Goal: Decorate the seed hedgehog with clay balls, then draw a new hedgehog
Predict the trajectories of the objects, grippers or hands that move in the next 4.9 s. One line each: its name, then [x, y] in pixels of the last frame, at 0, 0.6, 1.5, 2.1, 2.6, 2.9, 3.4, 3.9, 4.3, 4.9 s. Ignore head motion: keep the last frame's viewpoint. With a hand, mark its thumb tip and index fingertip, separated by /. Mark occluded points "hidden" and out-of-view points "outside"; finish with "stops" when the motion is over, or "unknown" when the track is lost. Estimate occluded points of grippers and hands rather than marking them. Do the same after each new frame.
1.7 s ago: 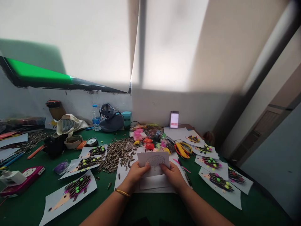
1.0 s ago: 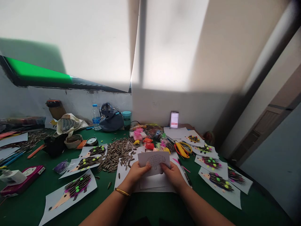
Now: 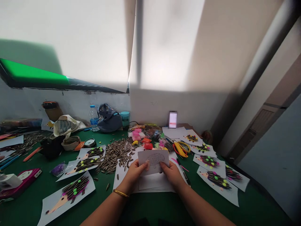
right hand: [161, 162]/[158, 163] [160, 162]/[158, 164] [160, 162]/[159, 165] [161, 163]/[159, 165] [161, 162]/[159, 165] [160, 164]/[157, 165] [160, 163]/[157, 165] [160, 164]/[156, 166] [157, 167]/[155, 169] [157, 167]/[155, 170]

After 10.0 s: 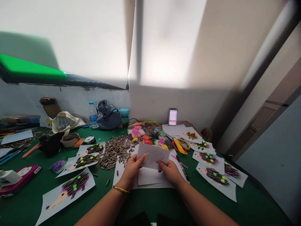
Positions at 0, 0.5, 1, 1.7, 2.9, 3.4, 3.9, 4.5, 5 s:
left hand: [146, 156]/[147, 154] [146, 156]/[146, 153] [146, 157]/[147, 154] [146, 156]/[147, 153] [146, 156]/[147, 154] [150, 161]/[147, 156] [149, 159]/[147, 156] stops

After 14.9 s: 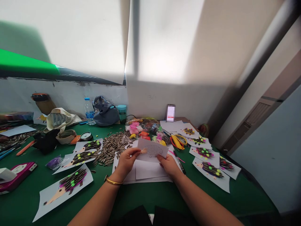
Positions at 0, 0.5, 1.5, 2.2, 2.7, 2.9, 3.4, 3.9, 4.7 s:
left hand: [139, 153]/[141, 151] [141, 153]/[141, 151] [140, 152]/[139, 150] [142, 155]/[141, 151] [142, 155]/[142, 151] [143, 155]/[142, 152] [142, 153]/[137, 150] [141, 152]/[135, 147] [142, 153]/[143, 150]

